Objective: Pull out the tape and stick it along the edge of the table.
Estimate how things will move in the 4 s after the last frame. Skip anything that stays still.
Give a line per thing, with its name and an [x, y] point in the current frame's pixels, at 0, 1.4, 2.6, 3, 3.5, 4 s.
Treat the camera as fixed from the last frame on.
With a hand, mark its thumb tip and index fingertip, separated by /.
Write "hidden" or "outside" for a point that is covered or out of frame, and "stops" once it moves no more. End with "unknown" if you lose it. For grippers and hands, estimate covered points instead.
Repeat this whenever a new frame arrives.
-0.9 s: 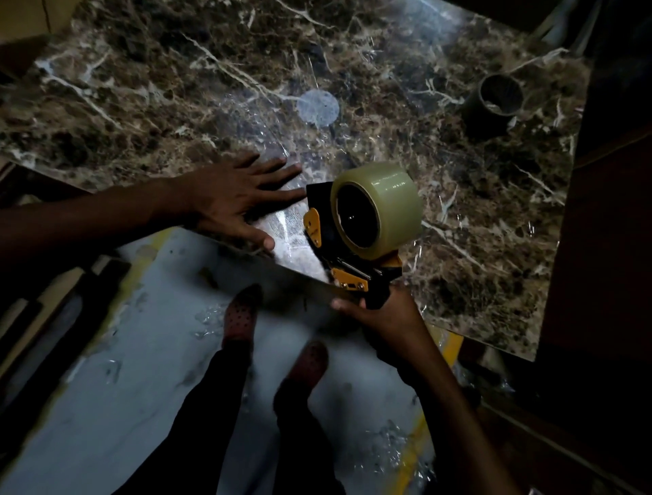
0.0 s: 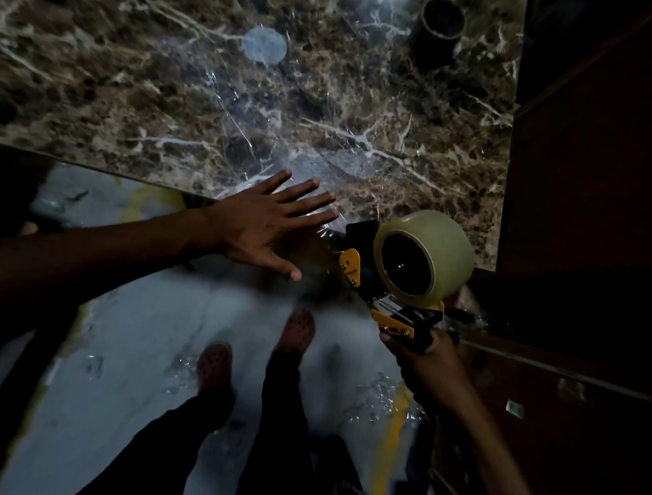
yellow and black tape dispenser with tape roll: [403, 278] [386, 294] [414, 322] [429, 171] [416, 148] [429, 133]
left hand: [299, 277]/[334, 209] [304, 280]/[340, 215] [300, 274]/[334, 208] [309, 248]/[328, 179] [316, 239]/[328, 170] [349, 189]/[345, 117]
right hand: [383, 336]/[397, 349] [354, 341]/[358, 352] [360, 345]/[355, 383] [405, 194]/[382, 220] [397, 172]/[375, 198] [429, 147]/[458, 154]

